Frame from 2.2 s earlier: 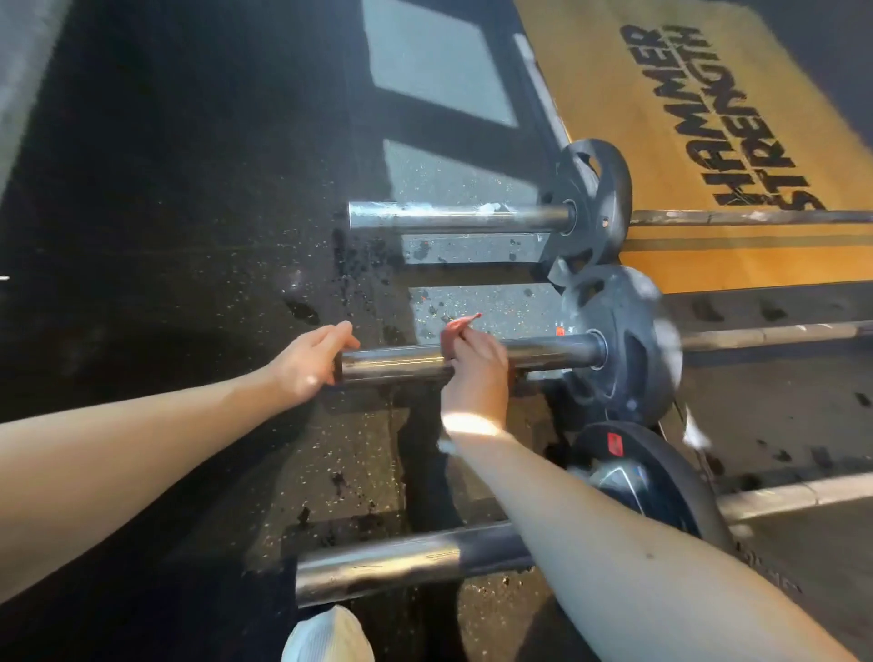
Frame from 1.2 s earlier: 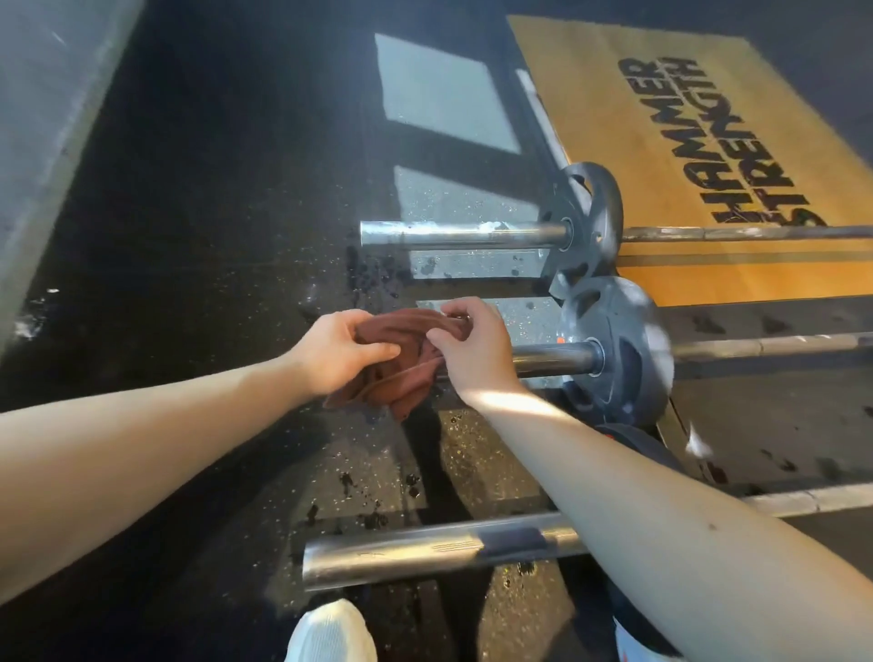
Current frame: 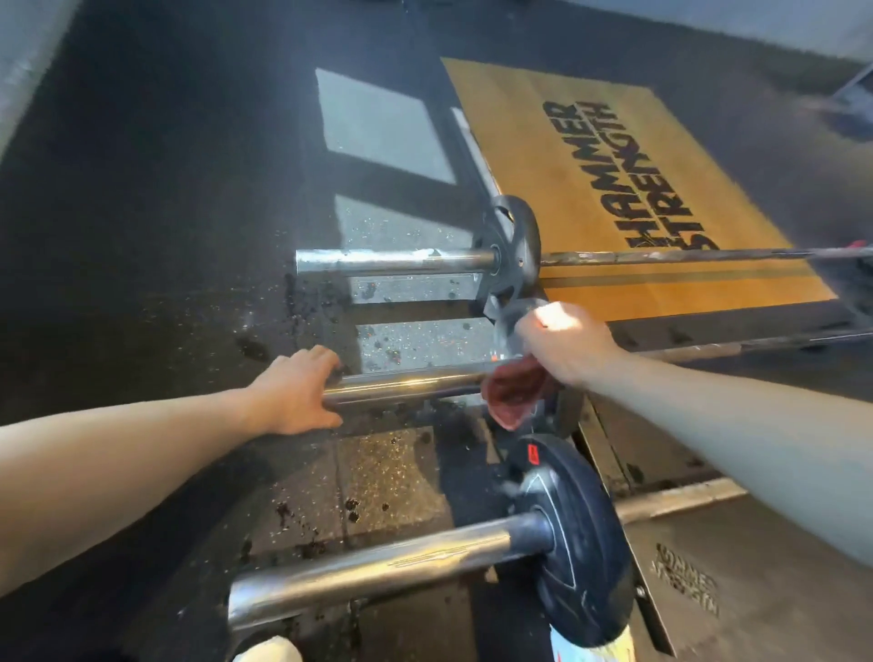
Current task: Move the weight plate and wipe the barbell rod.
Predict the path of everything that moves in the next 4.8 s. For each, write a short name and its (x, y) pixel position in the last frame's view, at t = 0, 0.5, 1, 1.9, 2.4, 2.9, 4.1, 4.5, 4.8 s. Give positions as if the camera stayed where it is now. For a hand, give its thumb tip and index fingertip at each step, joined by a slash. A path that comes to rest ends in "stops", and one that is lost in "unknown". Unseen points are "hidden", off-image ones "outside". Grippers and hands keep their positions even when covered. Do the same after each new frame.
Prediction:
reddish-brown cloth: (516, 390) (572, 397) (572, 390) (483, 392) (536, 374) (490, 366) (526, 380) (518, 346) (549, 400)
dark grey weight plate: (532, 352) (540, 358) (539, 359) (465, 377) (469, 383) (475, 383) (478, 380) (473, 368) (467, 353)
steel barbell: (668, 355) (702, 348) (707, 344) (663, 350) (713, 353) (676, 356) (745, 336) stops
left hand: (341, 421)/(337, 374) (298, 422)/(291, 390) (294, 423)/(300, 389) (285, 431)/(289, 396) (303, 444)/(299, 390) (518, 391)/(485, 313) (510, 376)/(484, 306) (502, 338)/(475, 288) (493, 310)/(467, 275)
right hand: (521, 317)/(533, 352) (534, 365)/(575, 349) (543, 360)/(568, 362) (465, 360)/(485, 366) (507, 332)/(526, 348) (493, 365)/(485, 372) (506, 342)/(507, 336) (544, 374)/(537, 341) (549, 395)/(547, 383)

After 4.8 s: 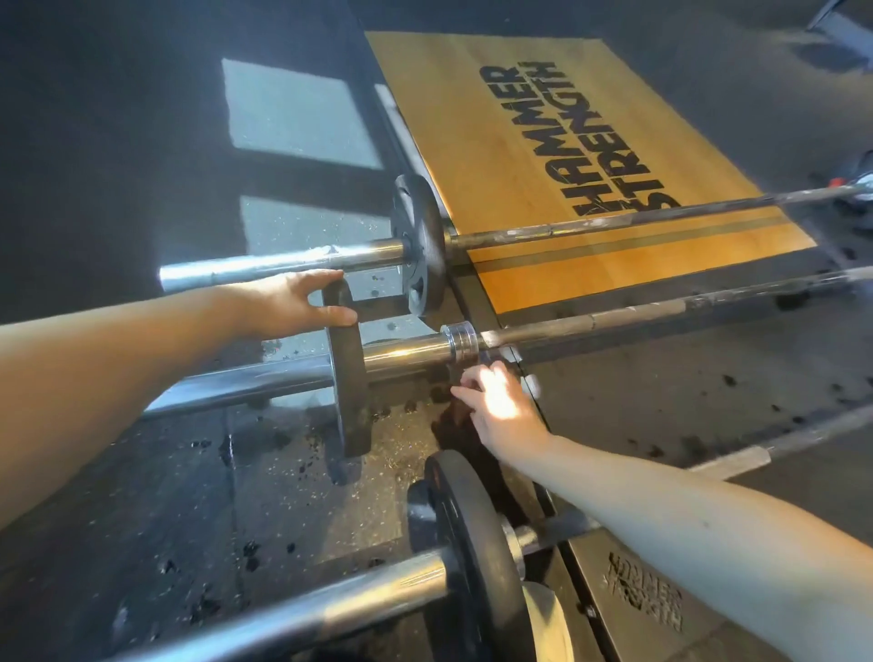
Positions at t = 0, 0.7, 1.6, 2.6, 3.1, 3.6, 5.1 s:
reddish-brown cloth: (461, 407) (438, 369) (467, 402) (454, 355) (453, 376) (451, 397) (376, 420)
dark grey weight plate: (348, 367) (359, 406) (367, 432) (352, 382) (352, 378) (351, 373) (337, 392)
steel barbell: (559, 328) (559, 328) (559, 328) (559, 328) (559, 328) (559, 328) (496, 351)
left hand: (359, 315)/(344, 274) (377, 410)/(355, 320) (383, 497)/(360, 398) (355, 334)/(345, 285) unknown
right hand: (460, 402)/(458, 388) (442, 331)/(447, 348) (439, 363)/(433, 364) (471, 374)/(473, 353) unknown

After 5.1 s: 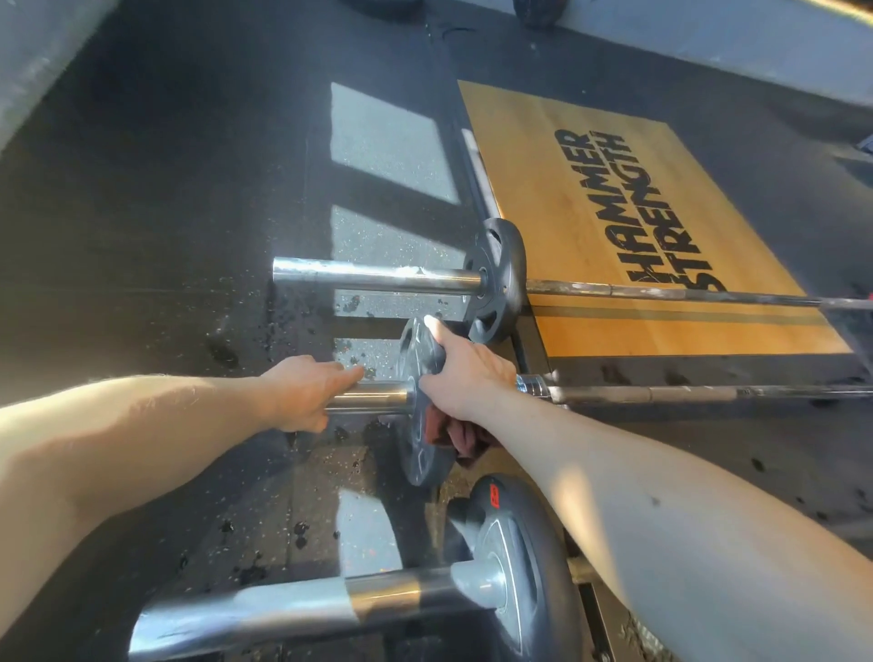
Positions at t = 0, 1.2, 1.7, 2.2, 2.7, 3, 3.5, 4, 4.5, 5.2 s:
reddish-brown cloth: (457, 433) (459, 418) (504, 415) (512, 427) (533, 414) (545, 415) (551, 410) (543, 448) (537, 469) (547, 448)
dark grey weight plate: (424, 400) (439, 388) (460, 381) (473, 385) (491, 380) (499, 379) (504, 386) (500, 396) (501, 393) (504, 408)
steel barbell: (621, 394) (618, 388) (652, 384) (644, 388) (665, 386) (666, 384) (679, 387) (664, 393) (644, 392) (661, 405)
left hand: (329, 413)/(360, 373) (328, 405)/(365, 367) (328, 391)/(364, 353) (322, 403)/(363, 360) (325, 395)/(366, 354) (328, 391)/(370, 348) (321, 396)/(360, 357) (321, 410)/(351, 375) (322, 414)/(343, 383) (318, 437)/(337, 400)
right hand: (426, 376)/(432, 312) (446, 361)/(448, 301) (478, 348)/(476, 293) (485, 359)/(495, 300) (504, 352)/(513, 320) (513, 352)/(522, 293) (517, 350)/(524, 301) (498, 393)/(538, 343) (506, 401)/(548, 338) (516, 381)/(521, 337)

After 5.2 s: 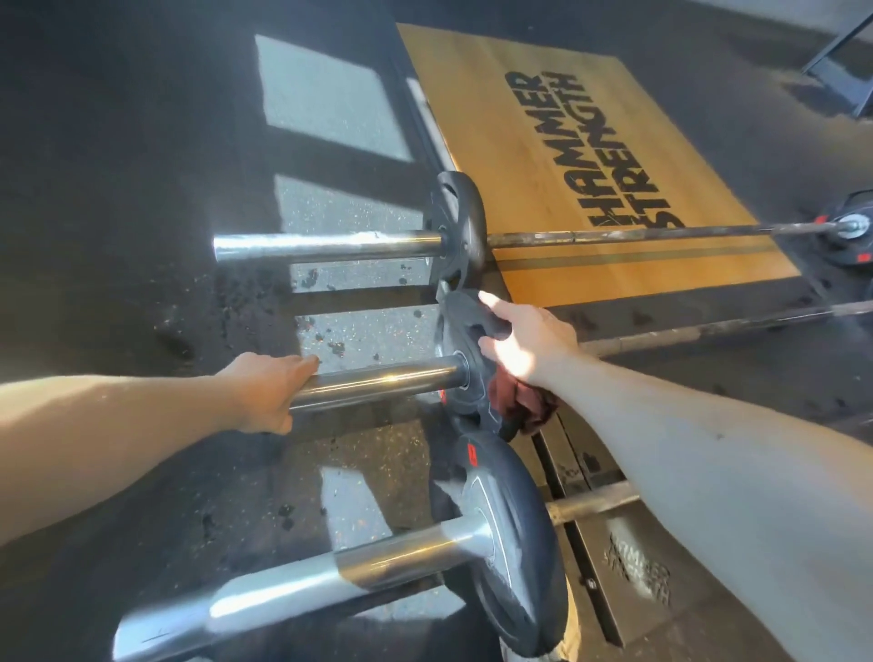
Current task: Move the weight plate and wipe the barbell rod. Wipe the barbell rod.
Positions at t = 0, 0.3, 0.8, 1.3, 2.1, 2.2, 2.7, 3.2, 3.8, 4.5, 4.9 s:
reddish-brown cloth: (520, 400) (528, 383) (334, 380) (249, 401) (553, 431) (629, 469) (801, 551) (752, 408) (801, 367) (802, 344) (713, 371)
steel barbell: (628, 344) (653, 337) (581, 351) stops
left hand: (288, 419)/(303, 379) (287, 424)/(293, 379) (215, 413)/(208, 389) (167, 434)/(177, 391) (571, 417)/(504, 413) (674, 457)/(573, 442) (830, 528)/(764, 509) (775, 340)/(741, 359) (834, 345)/(784, 290) (796, 321)/(786, 321) (684, 333)/(670, 336)
right hand: (483, 338)/(485, 292) (477, 319)/(503, 272) (340, 366)/(347, 361) (276, 411)/(265, 369) (558, 377)/(548, 372) (656, 416)/(621, 388) (866, 520)/(824, 459) (775, 385)/(761, 380) (833, 347)/(784, 286) (818, 290)/(809, 287) (745, 356)/(733, 355)

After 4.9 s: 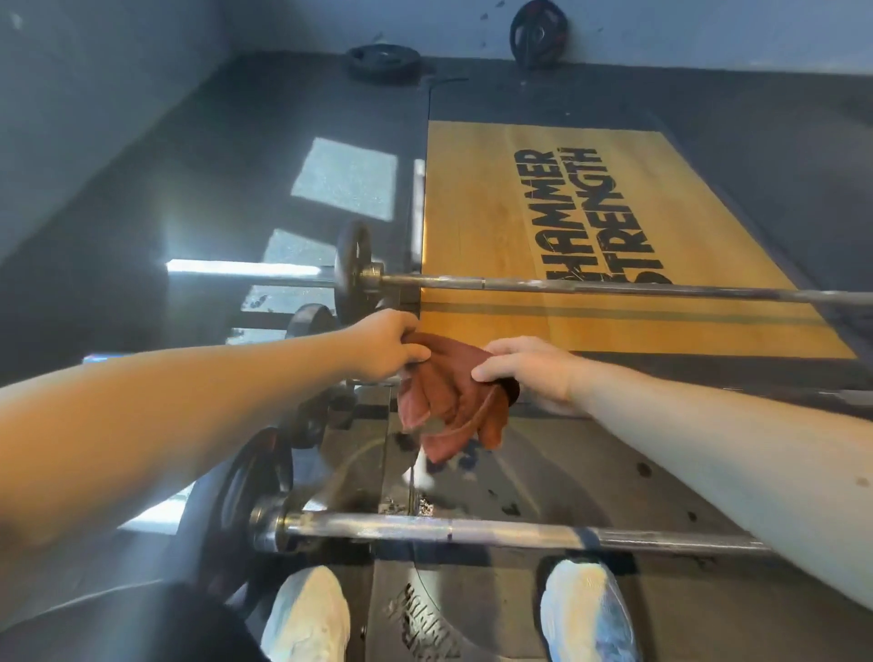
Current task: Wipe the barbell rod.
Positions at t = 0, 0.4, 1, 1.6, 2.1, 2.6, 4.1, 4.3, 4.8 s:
reddish-brown cloth: (453, 394) (452, 421) (481, 398) (597, 373) (574, 377) (566, 375) (506, 376) (556, 377) (570, 385)
steel barbell: (552, 401) (552, 401) (586, 381) (533, 390) (523, 391) (602, 386) (608, 384) (535, 388) (537, 386)
left hand: (430, 352)/(419, 355) (431, 393)/(423, 394) (431, 390)/(428, 390) (479, 379)/(475, 373) stops
right hand: (470, 378)/(475, 381) (461, 403)/(454, 400) (472, 365)/(461, 363) (572, 372)/(568, 365) (547, 374)/(539, 371) (519, 378)/(511, 378) (507, 367)/(500, 371) (565, 376)/(558, 377) (573, 410)/(570, 400)

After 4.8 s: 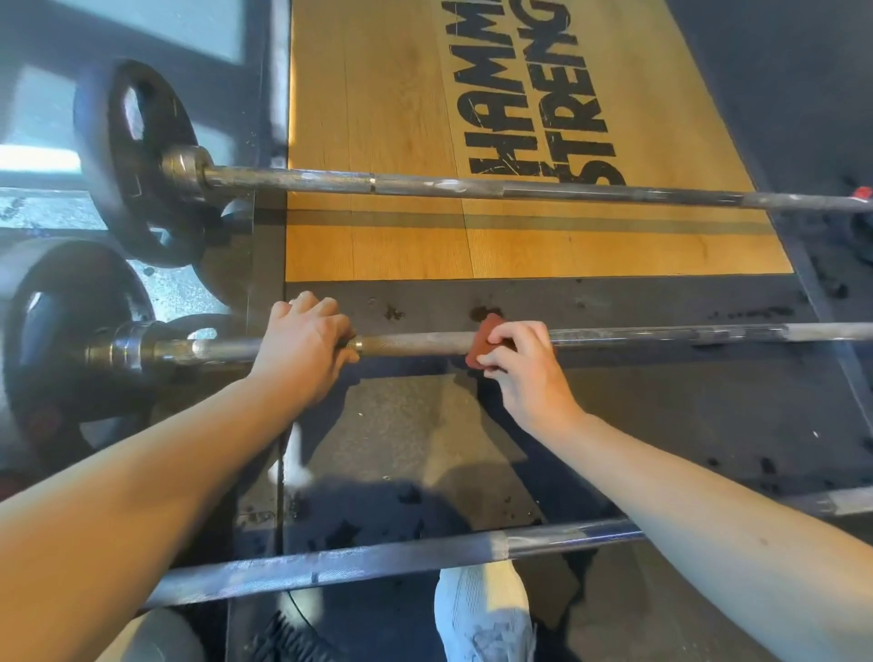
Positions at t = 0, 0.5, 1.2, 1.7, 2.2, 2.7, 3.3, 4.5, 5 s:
reddish-brown cloth: (486, 341) (469, 338) (461, 337) (472, 335) (445, 336) (333, 322) (181, 310) (265, 370) (211, 352)
steel barbell: (443, 343) (435, 344) (425, 343) (435, 342) (407, 343) (319, 350) (371, 346) (363, 346) (359, 347)
left hand: (356, 345)/(350, 330) (357, 344)/(349, 329) (358, 346)/(350, 330) (359, 345)/(352, 327) (348, 354)/(334, 332) (288, 337)/(271, 310) (227, 352)/(204, 348) (263, 337)/(275, 341) (205, 369)/(215, 342)
right hand: (488, 373)/(484, 362) (485, 371)/(477, 362) (476, 344)/(467, 332) (485, 330)/(473, 328) (456, 343)/(447, 333) (321, 302)/(307, 281) (406, 321)/(390, 305) (387, 336)/(379, 323) (386, 342)/(379, 331)

